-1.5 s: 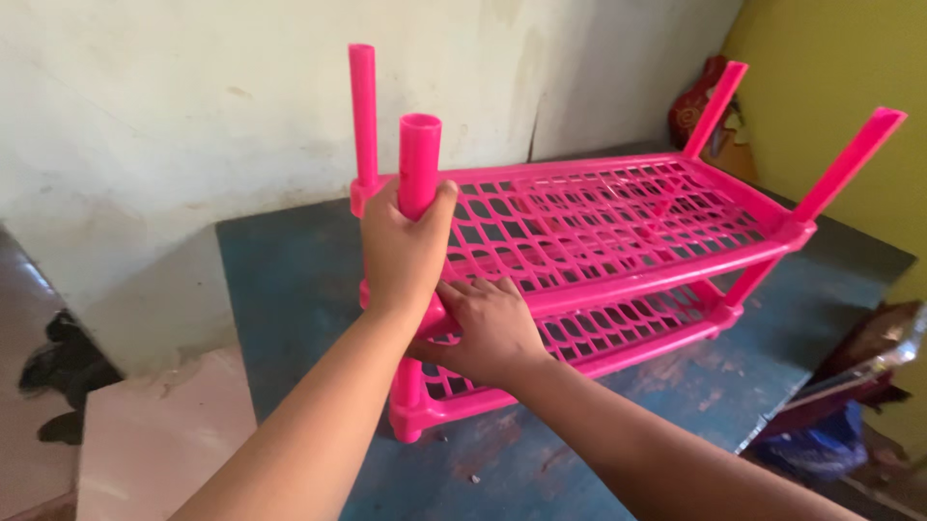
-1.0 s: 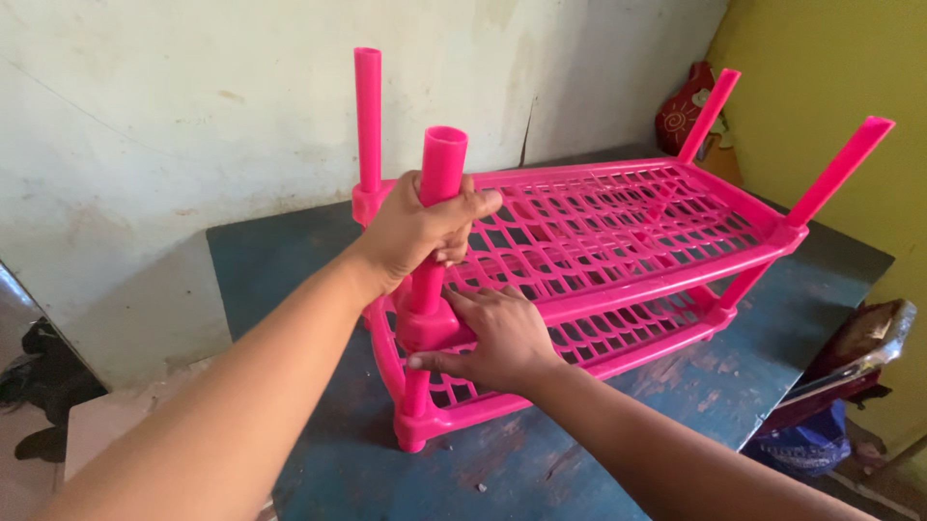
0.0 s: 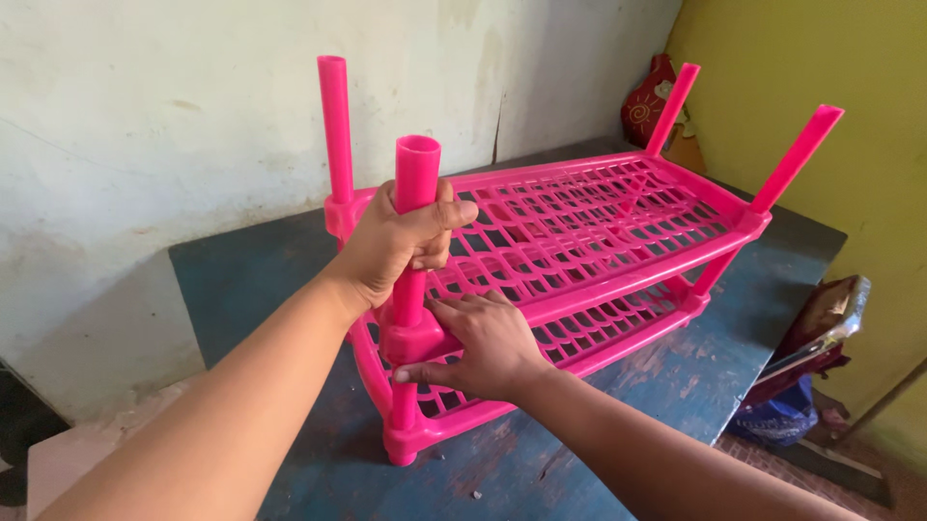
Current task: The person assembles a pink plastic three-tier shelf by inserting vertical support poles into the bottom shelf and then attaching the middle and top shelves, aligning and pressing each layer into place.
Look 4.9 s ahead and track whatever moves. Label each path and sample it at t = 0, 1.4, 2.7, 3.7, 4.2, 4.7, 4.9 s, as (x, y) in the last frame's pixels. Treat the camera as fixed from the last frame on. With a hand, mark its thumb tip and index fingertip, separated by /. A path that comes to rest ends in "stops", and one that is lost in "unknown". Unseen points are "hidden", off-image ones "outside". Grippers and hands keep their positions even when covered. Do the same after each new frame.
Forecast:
pink plastic support pole: (413, 232) (595, 275) hidden hidden hidden hidden hidden
left hand: (471, 207)/(434, 224) (777, 222)/(772, 205) (866, 217)/(853, 208) (803, 182)/(793, 172) (768, 185)/(756, 173) (749, 198)/(734, 190) (746, 200)/(731, 192)
right hand: (400, 386)/(430, 303) (842, 224)/(826, 215) (864, 180)/(847, 177) (755, 184)/(745, 189) (688, 200)/(684, 204) (662, 204)/(664, 210) (660, 205)/(666, 215)

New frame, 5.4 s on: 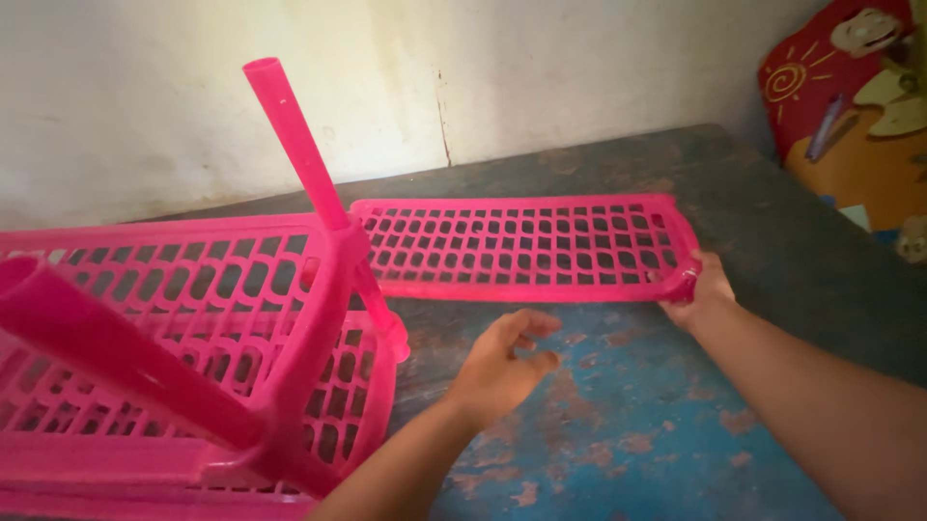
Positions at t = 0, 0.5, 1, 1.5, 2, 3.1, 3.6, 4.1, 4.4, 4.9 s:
pink perforated plastic shelf panel: (519, 247) (527, 155) (478, 60) outside outside outside (23, 135) (62, 179) (63, 155) (80, 106)
left hand: (552, 360)/(553, 326) (545, 337)/(545, 296) (509, 323)/(513, 271) (407, 321)/(425, 221) outside outside outside outside outside outside
right hand: (696, 251)/(677, 249) (748, 219)/(731, 207) (798, 189)/(749, 175) (815, 102)/(753, 94) (639, 23)/outside outside outside outside (141, 85)/(161, 120) outside/(316, 44)

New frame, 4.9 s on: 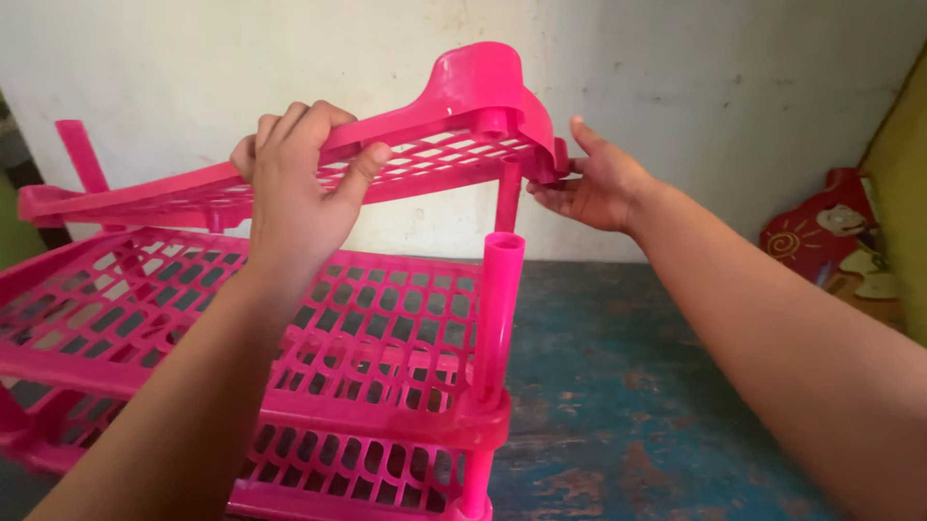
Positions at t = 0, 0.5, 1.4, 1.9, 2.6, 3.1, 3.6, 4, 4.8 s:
pink perforated plastic shelf panel: (304, 166) (254, 135) (267, 95) (238, 88) (236, 112) (230, 119) (223, 118) (221, 118) (205, 111)
left hand: (397, 160)/(353, 140) (369, 121)/(358, 110) (340, 88)/(339, 75) (316, 112)/(322, 116) (316, 116)/(312, 128) (313, 121)/(310, 132) (307, 123)/(304, 121) (308, 122)/(309, 120) (308, 130)/(311, 126)
right hand: (572, 121)/(544, 158) (552, 115)/(532, 140) (552, 107)/(517, 94) (514, 147)/(514, 115) (506, 147)/(502, 107) (517, 155)/(501, 112) (501, 141)/(492, 124) (494, 144)/(491, 123) (482, 161)/(478, 121)

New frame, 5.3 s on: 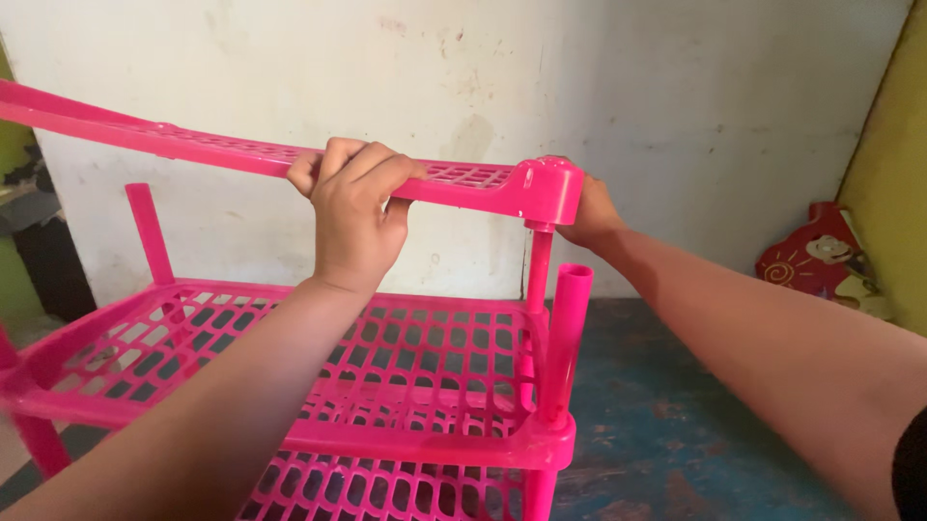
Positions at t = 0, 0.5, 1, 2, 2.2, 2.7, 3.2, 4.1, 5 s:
pink perforated plastic shelf panel: (304, 162) (312, 155) (323, 149) (326, 150) (325, 154) (330, 157) (334, 149) stops
left hand: (407, 186)/(420, 181) (417, 182)/(422, 177) (415, 177)/(422, 172) (415, 169)/(418, 169) (421, 169)/(421, 170) (432, 174)/(435, 170) (438, 173)/(440, 169) (430, 171)/(436, 169) (425, 171)/(432, 169)
right hand: (526, 217)/(531, 174) (528, 213)/(532, 174) (527, 210)/(539, 168) (538, 212)/(539, 169) (534, 212)/(540, 175) (524, 202)/(538, 182) (516, 198)/(537, 185) (503, 210)/(538, 181) (500, 218)/(535, 173)

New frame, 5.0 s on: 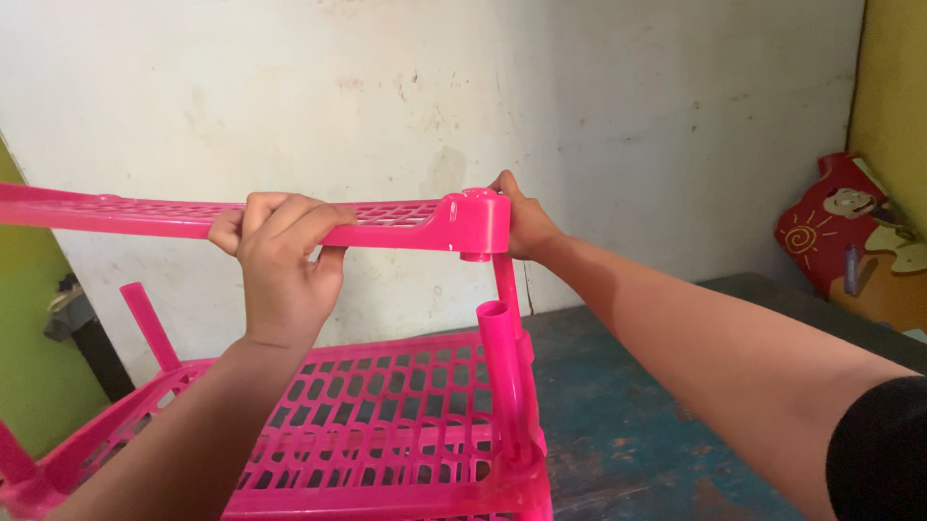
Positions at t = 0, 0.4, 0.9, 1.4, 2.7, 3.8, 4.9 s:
pink perforated plastic shelf panel: (268, 220) (274, 223) (276, 223) (282, 230) (289, 249) (316, 238) (305, 270)
left hand: (350, 230)/(351, 229) (346, 232)/(347, 229) (349, 223)/(351, 226) (349, 218)/(351, 221) (366, 255)/(374, 246) (359, 264)/(366, 260) (385, 331)/(396, 271)
right hand: (462, 249)/(491, 197) (475, 228)/(494, 197) (511, 237)/(508, 192) (531, 236)/(517, 224) (516, 189)/(489, 208) (524, 195)/(485, 232) (519, 195)/(492, 221)

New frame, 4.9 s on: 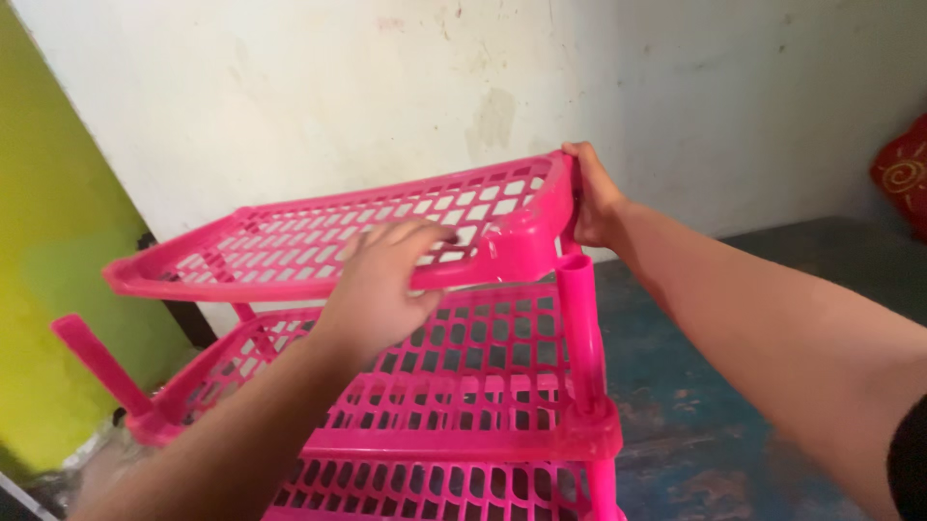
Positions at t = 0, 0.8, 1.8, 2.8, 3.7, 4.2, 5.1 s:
pink perforated plastic shelf panel: (362, 239) (370, 248) (375, 247) (372, 252) (392, 268) (382, 264) (381, 253)
left hand: (440, 292)/(446, 235) (428, 308)/(453, 288) (431, 323)/(469, 282) (438, 326)/(496, 275) (523, 170)/(517, 177) (582, 183)/(555, 192) (581, 193)/(548, 178)
right hand: (566, 142)/(539, 172) (555, 155)/(534, 183) (571, 160)/(530, 207) (550, 164)/(531, 186) (590, 175)/(549, 207) (552, 225)/(537, 223) (596, 171)/(549, 207)

